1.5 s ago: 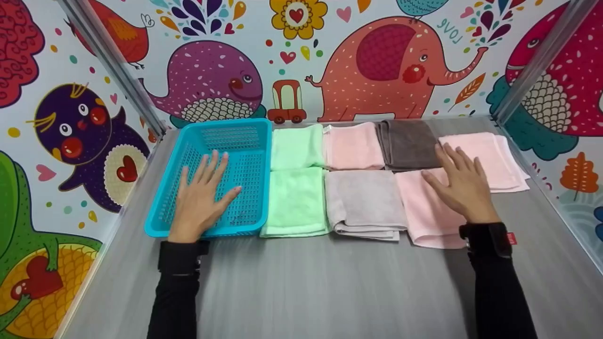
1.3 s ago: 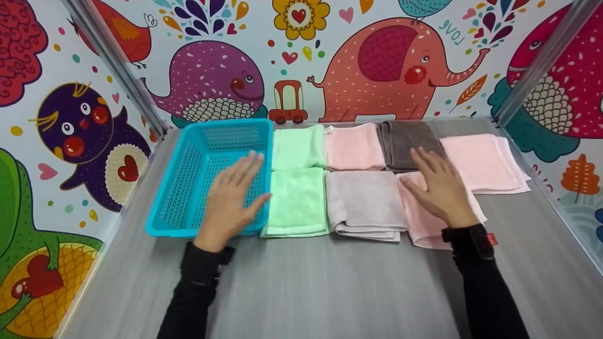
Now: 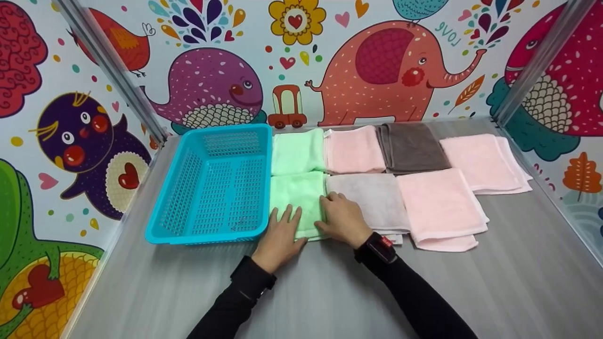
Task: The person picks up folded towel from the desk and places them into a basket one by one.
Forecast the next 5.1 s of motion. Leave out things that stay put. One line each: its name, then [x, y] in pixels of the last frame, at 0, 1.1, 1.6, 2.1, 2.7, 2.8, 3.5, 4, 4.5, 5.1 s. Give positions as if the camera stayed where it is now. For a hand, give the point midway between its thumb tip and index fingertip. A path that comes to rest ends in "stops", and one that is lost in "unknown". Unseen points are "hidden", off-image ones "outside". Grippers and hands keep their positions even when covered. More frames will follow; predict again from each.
light green folded towel: [298, 204] [301, 212] [300, 215] [300, 222] [302, 230] [302, 231] [310, 212] [277, 199] [227, 187] [232, 199]
left hand: [303, 228] [299, 238] [303, 229] [299, 236] [297, 239] [299, 239] [306, 224] [273, 210] [219, 200] [224, 218]
right hand: [317, 216] [316, 214] [315, 217] [318, 215] [311, 218] [311, 216] [315, 195] [285, 184] [236, 188] [247, 207]

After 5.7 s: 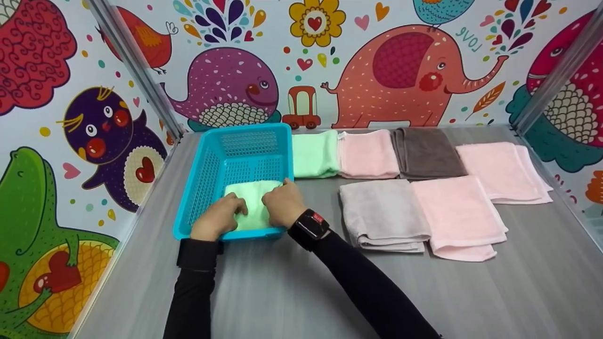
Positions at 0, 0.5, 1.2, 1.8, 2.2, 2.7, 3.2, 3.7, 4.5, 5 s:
light green folded towel: [252, 204] [251, 205] [254, 203] [259, 202] [264, 203] stops
light gray folded towel: [383, 215] [383, 215] [383, 215] [383, 215] [383, 215] [384, 212] [374, 215] [354, 219] stops
left hand: [238, 224] [242, 226] [248, 223] [253, 206] [277, 192] [362, 222] [352, 230] [328, 224] stops
right hand: [271, 216] [275, 215] [275, 213] [266, 196] [351, 185] [401, 215] [386, 218] [363, 219] [361, 214] [360, 213]

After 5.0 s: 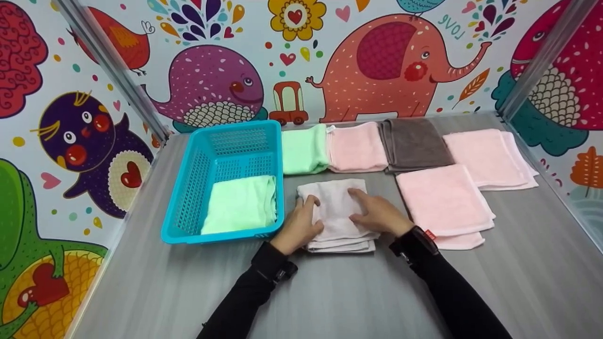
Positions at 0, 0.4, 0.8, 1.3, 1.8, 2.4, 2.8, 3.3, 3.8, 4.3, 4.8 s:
light gray folded towel: [336, 215] [337, 215] [347, 217] [344, 201] [291, 174] [235, 146] [235, 154] [243, 158] [243, 163] [244, 164] [240, 164]
left hand: [320, 218] [320, 217] [333, 215] [328, 200] [274, 173] [215, 149] [218, 158] [224, 166] [225, 172] [230, 151] [268, 200]
right hand: [350, 208] [350, 208] [357, 208] [357, 191] [308, 165] [251, 149] [252, 158] [264, 166] [265, 170] [259, 152] [332, 144]

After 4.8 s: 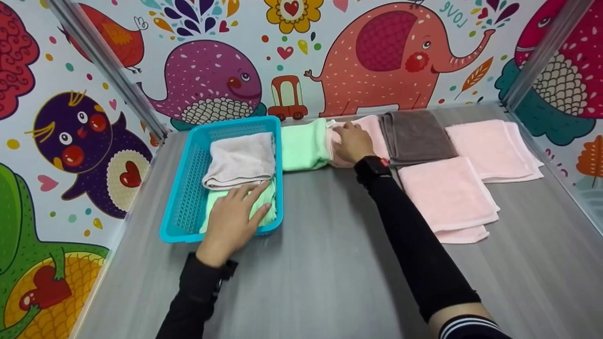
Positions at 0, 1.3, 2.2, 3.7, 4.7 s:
pink folded towel: [360, 140] [363, 181] [371, 211] [300, 156] [240, 151]
left hand: [268, 197] [265, 228] [345, 218] [290, 171] [229, 161]
right hand: [332, 139] [349, 197] [391, 205] [313, 152] [256, 160]

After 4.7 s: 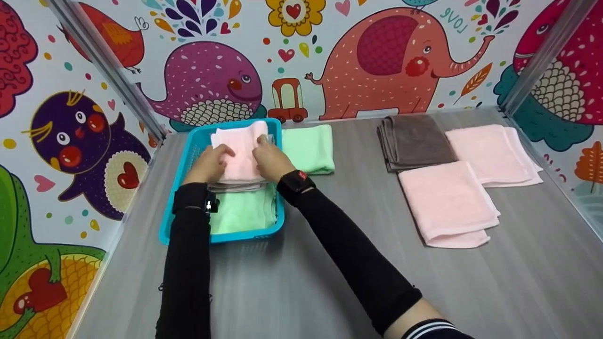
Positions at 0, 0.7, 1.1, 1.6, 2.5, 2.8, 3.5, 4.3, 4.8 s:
light green folded towel: [308, 150] [308, 150] [308, 150] [307, 149] [320, 148] [341, 146] [343, 147] [352, 202] [351, 208]
left hand: [229, 163] [228, 169] [230, 167] [259, 185] [266, 232] [264, 234] [282, 221] [333, 223] [335, 218]
right hand: [256, 163] [266, 170] [259, 160] [288, 143] [318, 168] [338, 165] [340, 167] [347, 229] [365, 208]

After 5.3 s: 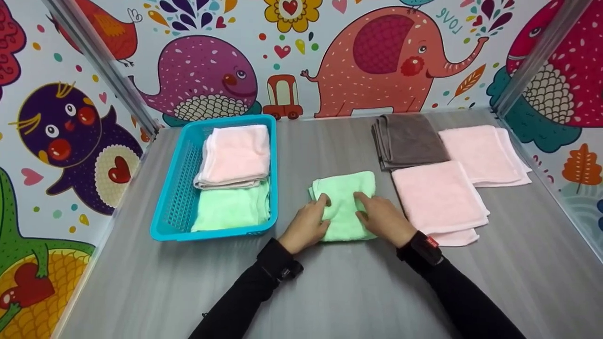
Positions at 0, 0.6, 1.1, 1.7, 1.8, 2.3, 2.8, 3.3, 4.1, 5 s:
light green folded towel: [343, 206] [344, 206] [344, 198] [275, 141] [259, 136] [235, 145] [230, 151] stops
left hand: [330, 216] [336, 217] [333, 205] [257, 151] [242, 146] [214, 151] [215, 160] [219, 166] [216, 162] [175, 201]
right hand: [355, 208] [355, 210] [353, 199] [291, 142] [277, 137] [258, 146] [246, 155] [254, 167] [248, 153] [441, 185]

